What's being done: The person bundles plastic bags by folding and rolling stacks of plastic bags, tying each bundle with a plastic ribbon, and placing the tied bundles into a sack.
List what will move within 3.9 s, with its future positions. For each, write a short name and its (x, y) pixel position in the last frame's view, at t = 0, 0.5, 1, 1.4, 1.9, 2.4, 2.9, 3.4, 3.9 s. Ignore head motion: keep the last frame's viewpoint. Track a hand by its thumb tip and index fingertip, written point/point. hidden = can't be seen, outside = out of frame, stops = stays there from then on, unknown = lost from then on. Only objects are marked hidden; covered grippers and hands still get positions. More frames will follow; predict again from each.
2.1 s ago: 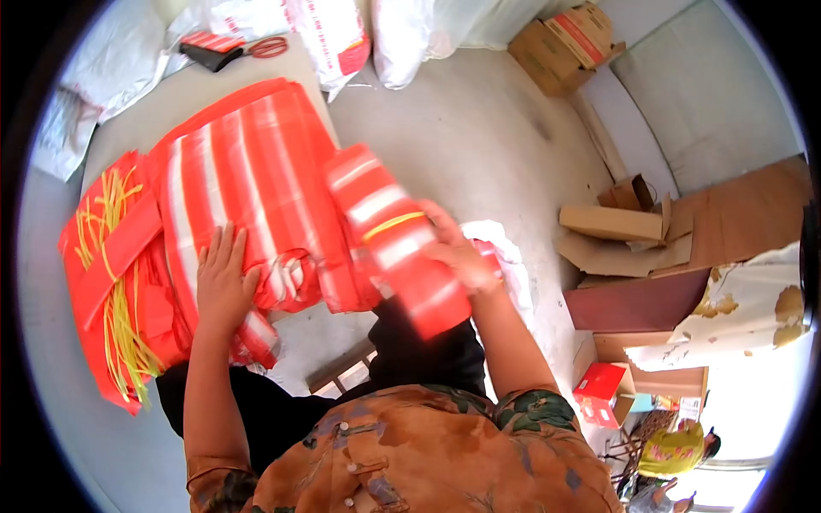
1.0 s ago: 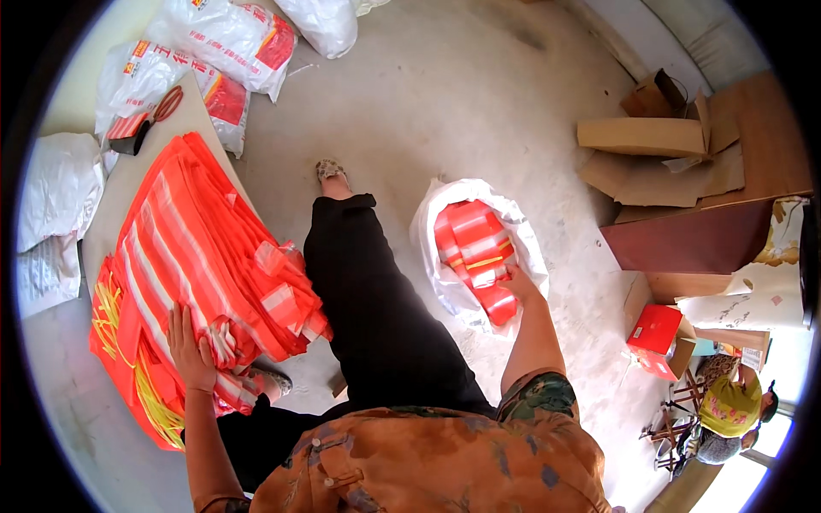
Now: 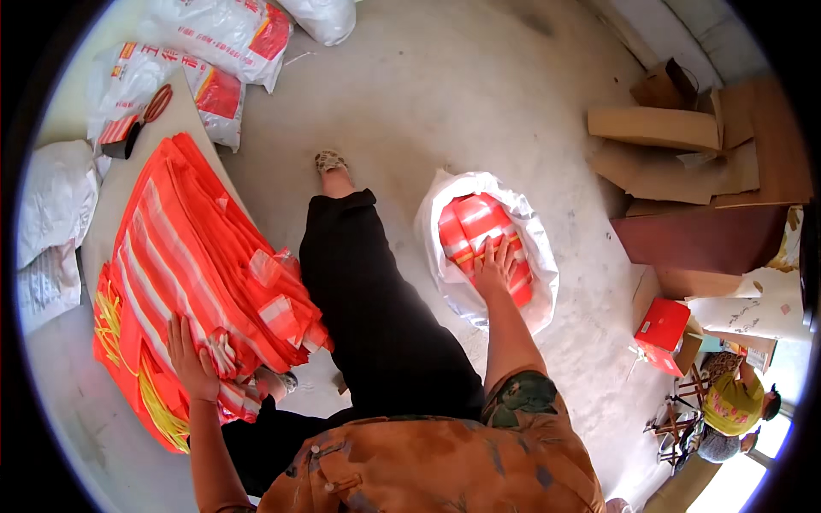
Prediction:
small stack of red and white striped plastic bags: (173, 267) (173, 267) (173, 267) (173, 267) (173, 267) (173, 267) (173, 267) (167, 299) (168, 291)
left hand: (201, 345)/(183, 316) (200, 346)/(182, 319) (201, 350)/(182, 322) (200, 348)/(182, 319) (209, 349)/(186, 322) (202, 341)/(183, 314) (204, 354)/(180, 329) (199, 348)/(174, 327) (200, 327)/(198, 322)
right hand: (475, 259)/(490, 237) (474, 251)/(490, 229) (453, 229)/(465, 209) (484, 269)/(498, 247) (490, 274)/(506, 258) (420, 180)/(420, 139) (213, 291)/(190, 277) (225, 340)/(206, 329) (218, 324)/(203, 306)

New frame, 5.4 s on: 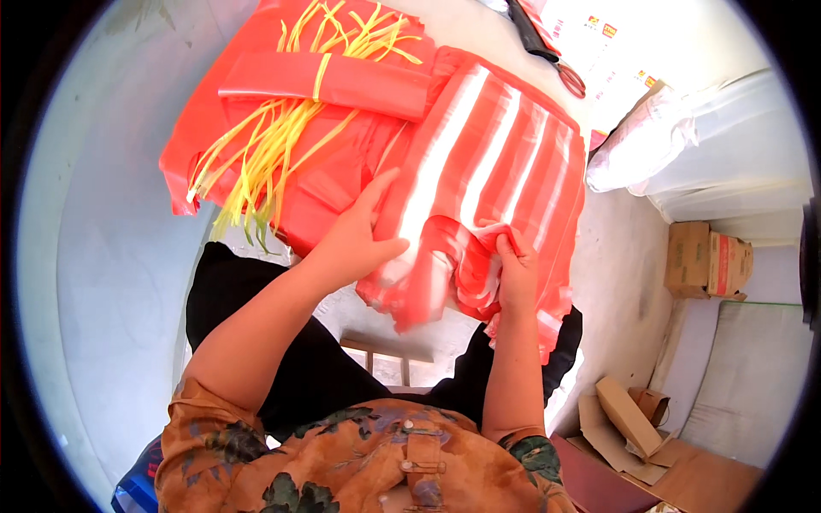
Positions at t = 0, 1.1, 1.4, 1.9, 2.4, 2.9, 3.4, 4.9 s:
small stack of red and white striped plastic bags: (481, 173) (497, 171) (499, 172) (497, 177) (500, 178) (501, 172) (496, 169) (496, 165)
left hand: (405, 236)/(395, 170) (459, 233)/(468, 228) (460, 254)/(465, 245) (472, 227)/(464, 228) (472, 228)/(465, 226) (459, 254)/(469, 251) (452, 259)/(462, 253) (478, 228)/(474, 214)
right hand: (501, 232)/(492, 225) (474, 274)/(472, 261) (483, 257)/(483, 245) (570, 270)/(571, 252) (541, 305)/(542, 271) (543, 259)/(532, 232) (509, 232)/(503, 226) (498, 242)/(504, 227)

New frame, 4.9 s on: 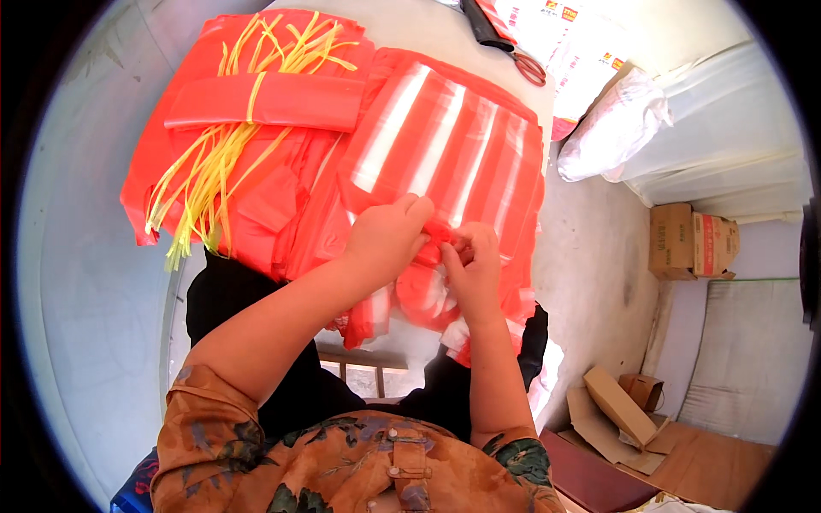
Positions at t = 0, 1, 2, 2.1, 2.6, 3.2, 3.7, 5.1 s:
small stack of red and white striped plastic bags: (439, 167) (446, 165) (426, 207) (426, 208) (436, 212) stops
left hand: (423, 235)/(416, 221) (398, 224)/(406, 216) (370, 207)/(355, 205) (370, 205)/(355, 205) (364, 199)/(350, 200) (341, 240)/(358, 217) (339, 217)/(357, 201) (357, 175)/(346, 148)
right hand: (448, 247)/(453, 230) (450, 247)/(443, 222) (462, 228)/(466, 219) (467, 226)/(472, 214) (504, 260)/(511, 239) (509, 258)/(504, 251) (508, 271)/(504, 245) (514, 234)/(515, 234)

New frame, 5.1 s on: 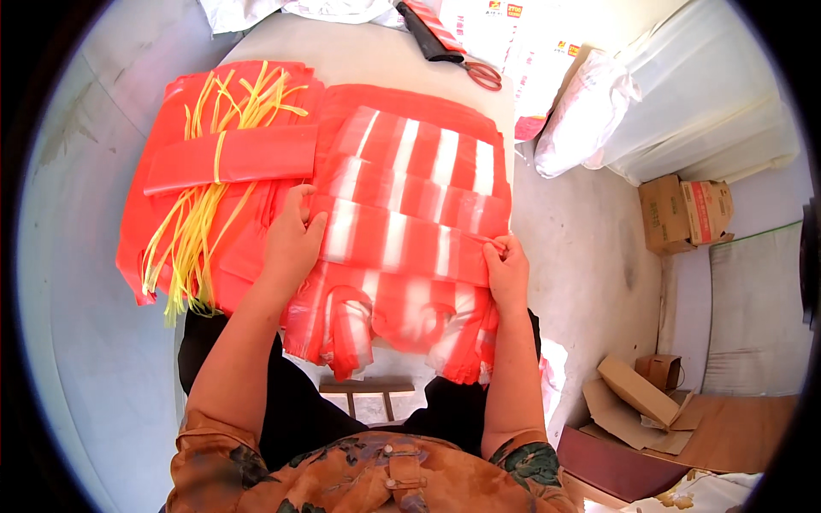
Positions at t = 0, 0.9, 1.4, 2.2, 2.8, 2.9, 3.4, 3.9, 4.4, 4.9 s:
small stack of red and white striped plastic bags: (405, 239) (382, 233) (385, 260) (400, 249) (403, 263) (388, 243) (373, 233) (370, 234) (380, 230) (377, 232)
left hand: (322, 216)/(309, 192) (322, 216)/(315, 200) (341, 276)/(335, 255) (329, 224)/(319, 194) (356, 284)/(360, 265) (353, 279)/(357, 259) (349, 304)/(349, 248) (366, 307)/(381, 266) (367, 319)/(382, 276) (372, 331)/(385, 286)
right hand: (488, 245)/(490, 245) (427, 270)/(413, 234) (451, 274)/(437, 253) (411, 265)/(390, 233) (428, 225)/(418, 206) (435, 217)/(435, 192) (419, 208)/(431, 177) (399, 222)/(396, 188) (365, 216)/(374, 179) (375, 193)/(386, 154)

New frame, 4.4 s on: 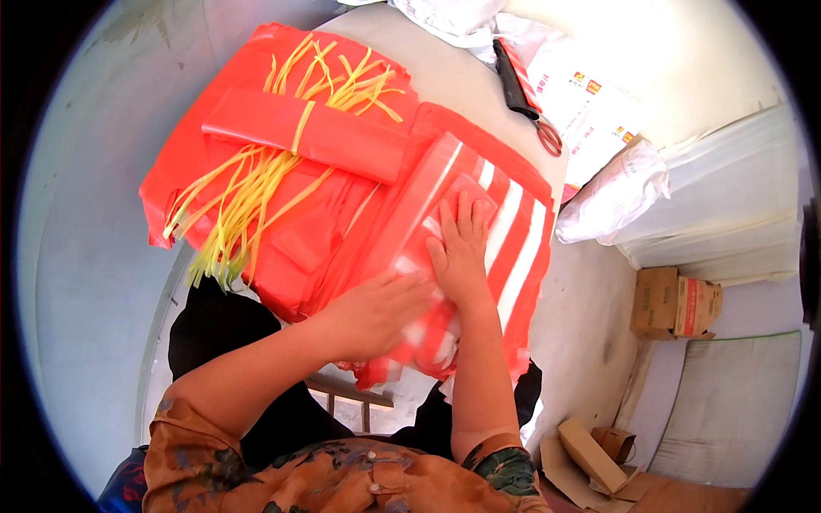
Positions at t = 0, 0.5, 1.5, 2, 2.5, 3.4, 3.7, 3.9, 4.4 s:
small stack of red and white striped plastic bags: (439, 256) (432, 257) (421, 262) (421, 258) (426, 259) (435, 262) (421, 275) (433, 272) (429, 265)
left hand: (402, 336)/(430, 301) (401, 347)/(428, 309) (387, 415)/(417, 393) unknown
right hand: (427, 238)/(444, 206) (437, 219)/(458, 186) (395, 244)/(425, 206) (396, 238)/(423, 202) unknown

